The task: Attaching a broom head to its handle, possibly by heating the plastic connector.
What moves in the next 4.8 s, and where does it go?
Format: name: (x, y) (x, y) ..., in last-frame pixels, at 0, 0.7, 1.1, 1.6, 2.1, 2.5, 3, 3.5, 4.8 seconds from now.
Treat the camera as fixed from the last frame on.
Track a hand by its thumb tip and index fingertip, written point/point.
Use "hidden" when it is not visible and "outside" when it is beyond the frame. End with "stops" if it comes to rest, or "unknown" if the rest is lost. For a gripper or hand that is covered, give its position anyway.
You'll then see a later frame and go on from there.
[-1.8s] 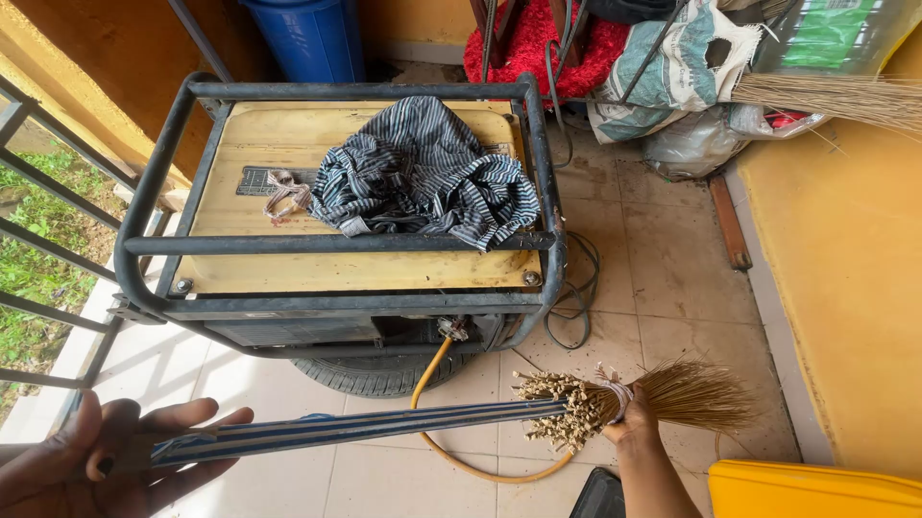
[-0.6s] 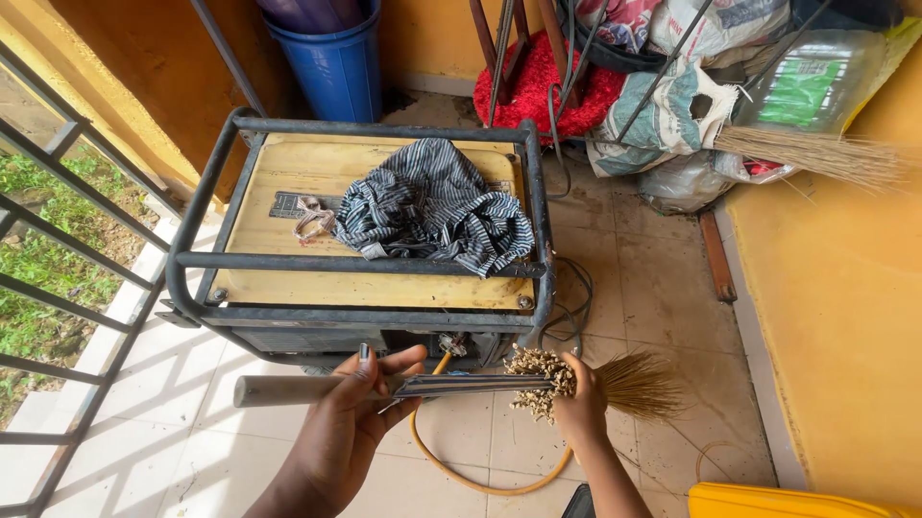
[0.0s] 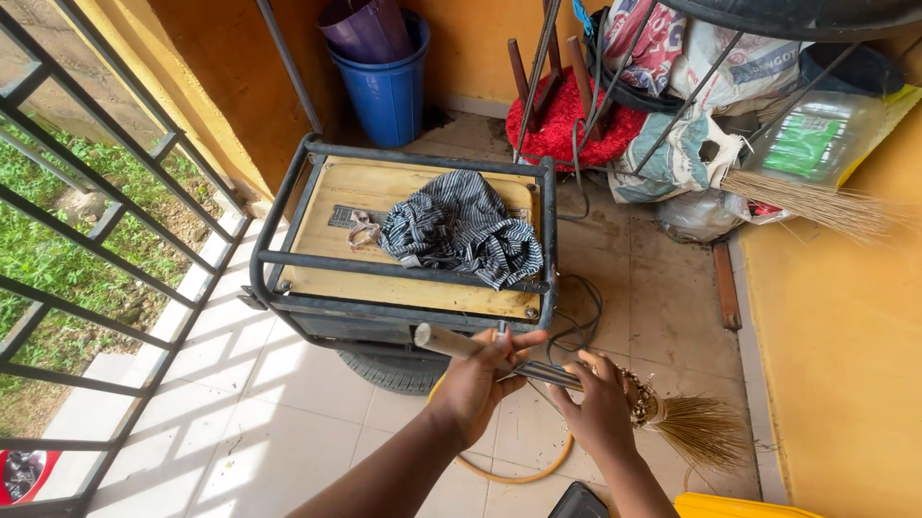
straw broom with wooden handle: (555, 374) (477, 380) (463, 390) (443, 400) (466, 383) (456, 381) (450, 382) (428, 389) (600, 404)
left hand: (500, 329)/(510, 351) (388, 304)/(399, 351) (322, 318)/(337, 367) (271, 307)/(290, 357) (239, 310)/(263, 365) (124, 292)/(145, 352) (211, 319)/(220, 375) (113, 321)/(136, 387) (551, 353)/(555, 384)
right hand: (552, 388)/(564, 368) (465, 378)/(476, 381) (467, 391)/(474, 372) (598, 381)/(572, 422) (589, 369)/(559, 362) (614, 371)/(593, 371) (602, 369)/(582, 370) (622, 380)/(600, 383) (587, 387)/(598, 394)

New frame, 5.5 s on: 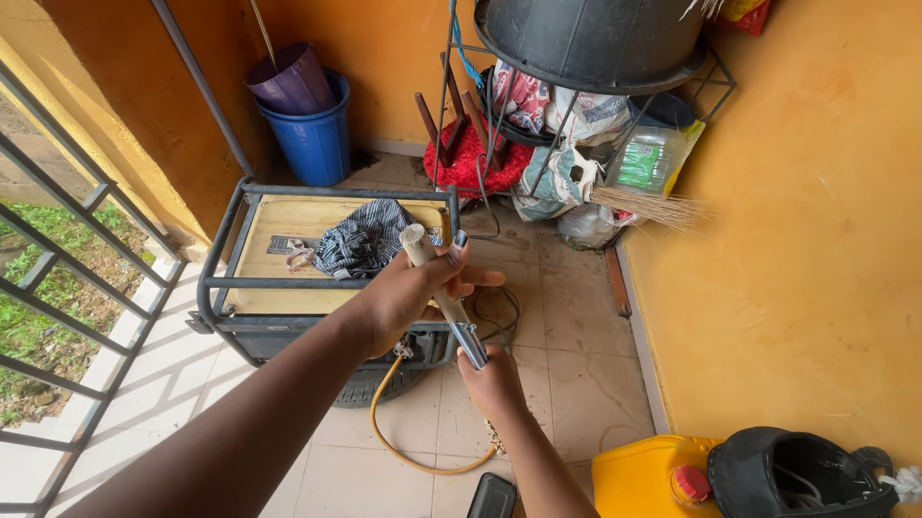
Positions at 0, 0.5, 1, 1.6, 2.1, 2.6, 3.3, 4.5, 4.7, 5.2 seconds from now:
straw broom with wooden handle: (474, 350) (517, 419) (453, 432) (457, 470) (429, 488) (441, 503) outside outside outside outside
black plastic container: (493, 499) (493, 499) outside outside outside outside outside outside outside outside
left hand: (465, 242)/(456, 282) (526, 379)/(524, 403) (437, 361)/(407, 385) (451, 447)/(435, 464) (402, 449)/(395, 467) (409, 460)/(408, 487) outside outside outside outside
right hand: (460, 348)/(470, 376) (500, 402)/(505, 409) (458, 402)/(470, 431) (453, 441)/(465, 463) (429, 462)/(442, 470) (455, 484)/(462, 478) (439, 509)/outside (338, 500)/outside (390, 493)/(405, 507) (338, 516)/(355, 516)

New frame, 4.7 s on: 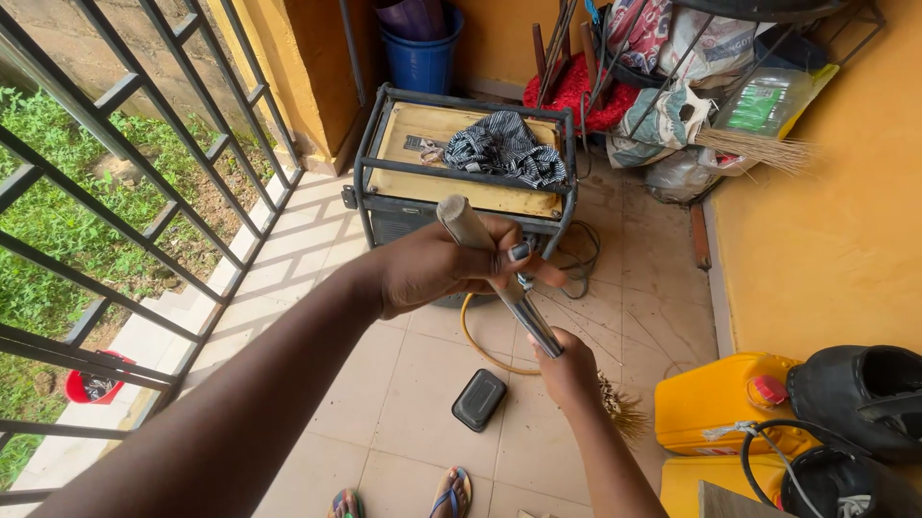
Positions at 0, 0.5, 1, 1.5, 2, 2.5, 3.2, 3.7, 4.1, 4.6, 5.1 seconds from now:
straw broom with wooden handle: (546, 340) (473, 364) (477, 393) (357, 372) (417, 426) (263, 466) (267, 505) outside (116, 493) outside outside
black plastic container: (480, 400) (459, 409) (459, 409) (403, 399) (351, 325) (351, 348) stops
left hand: (517, 264)/(508, 271) (438, 320)/(417, 326) (424, 340)/(416, 363) (290, 311)/(311, 334) (363, 357)/(362, 393) (90, 361)/(135, 388) (166, 459)/(185, 481) (110, 496)/outside outside outside outside
right hand: (530, 338)/(539, 353) (471, 361)/(481, 366) (486, 376)/(493, 380) (376, 354)/(383, 361) (430, 409)/(437, 415) (298, 417)/(305, 417) (286, 457)/(293, 466) (327, 483)/(329, 484) (185, 442)/(195, 442) (292, 479)/(303, 486) (195, 476)/(207, 477)

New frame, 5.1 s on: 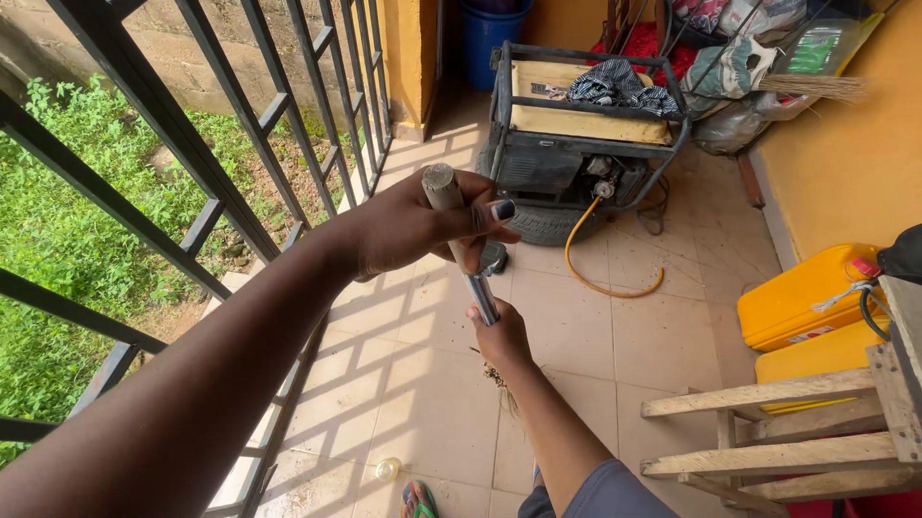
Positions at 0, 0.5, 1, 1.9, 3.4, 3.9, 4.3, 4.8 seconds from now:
straw broom with wooden handle: (487, 309) (553, 366) (533, 378) (498, 368) (573, 247) (639, 289) (577, 227) (657, 158)
left hand: (499, 208)/(478, 233) (551, 333)/(546, 343) (549, 329)/(539, 345) (529, 337)/(501, 347) (563, 199)/(548, 211) (653, 275)/(641, 282) (591, 190)/(587, 195) (658, 107)/(648, 109)
right hand: (470, 310)/(473, 315) (531, 362)/(541, 370) (491, 374)/(496, 375) (469, 358)/(475, 360) (554, 266)/(571, 270) (613, 307)/(612, 304) (538, 244)/(541, 247) (623, 186)/(626, 186)

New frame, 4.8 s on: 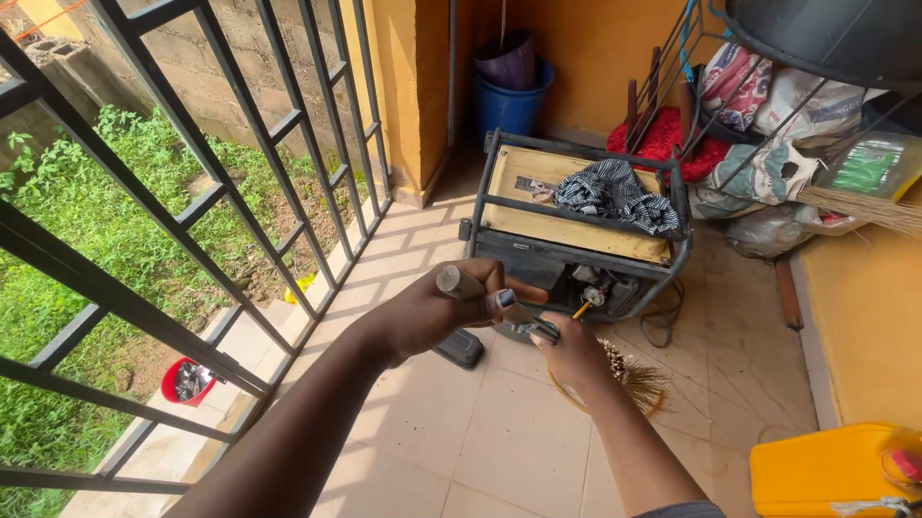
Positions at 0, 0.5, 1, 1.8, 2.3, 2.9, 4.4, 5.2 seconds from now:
straw broom with wooden handle: (546, 332) (638, 337) (588, 302) (611, 278) (637, 247) (599, 303) (540, 346) (498, 367)
orange gas hose: (566, 396) (566, 396) (566, 396) (566, 396) (566, 396) (572, 305) (581, 423) (563, 377)
left hand: (507, 309)/(490, 314) (633, 328)/(620, 330) (593, 286)/(587, 282) (641, 243)/(628, 247) (685, 164)/(659, 177) (624, 233)/(607, 241) (522, 319)/(513, 318) (472, 314)/(502, 286)
right hand: (532, 337)/(540, 334) (619, 350)/(625, 346) (559, 319)/(563, 314) (576, 297)/(578, 290) (591, 271)/(591, 273) (560, 320)/(563, 323) (519, 351)/(525, 349) (479, 364)/(485, 366)

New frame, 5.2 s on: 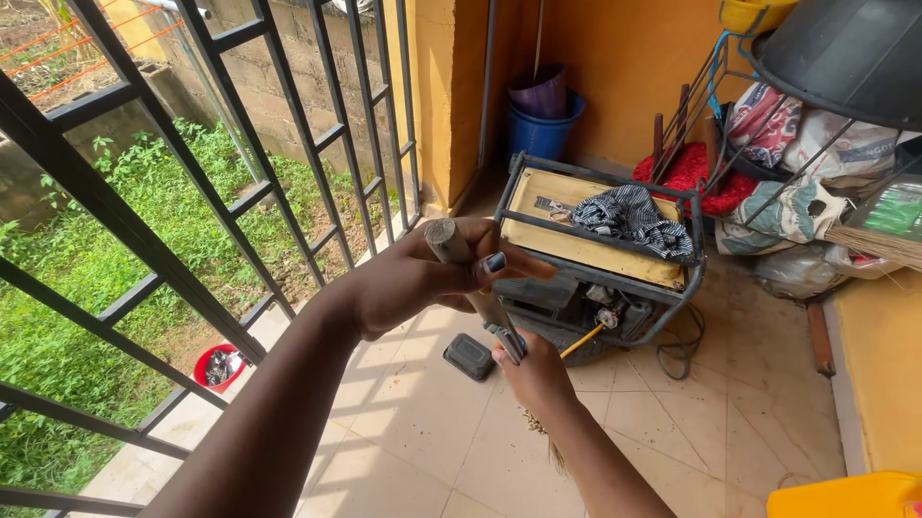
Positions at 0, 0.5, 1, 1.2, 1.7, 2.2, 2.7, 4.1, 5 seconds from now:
straw broom with wooden handle: (513, 347) (511, 371) (510, 347) (519, 392) (457, 383) (498, 416) (427, 367) (504, 299) (400, 277)
orange gas hose: (572, 347) (558, 369) (571, 358) (544, 404) stops
left hand: (492, 277)/(522, 254) (516, 308)/(528, 308) (500, 283)/(502, 276) (492, 365)/(483, 362) (444, 336)/(426, 331) (469, 380)/(447, 391) (392, 339)/(358, 352) (488, 242)/(474, 263) (361, 220)/(388, 231)
right hand: (495, 352)/(501, 356) (489, 380)/(495, 381) (486, 351)/(492, 352) (505, 396)/(508, 394) (444, 381)/(448, 379) (498, 414)/(504, 414) (434, 353)/(432, 337) (496, 314)/(503, 317) (467, 304)/(471, 285)

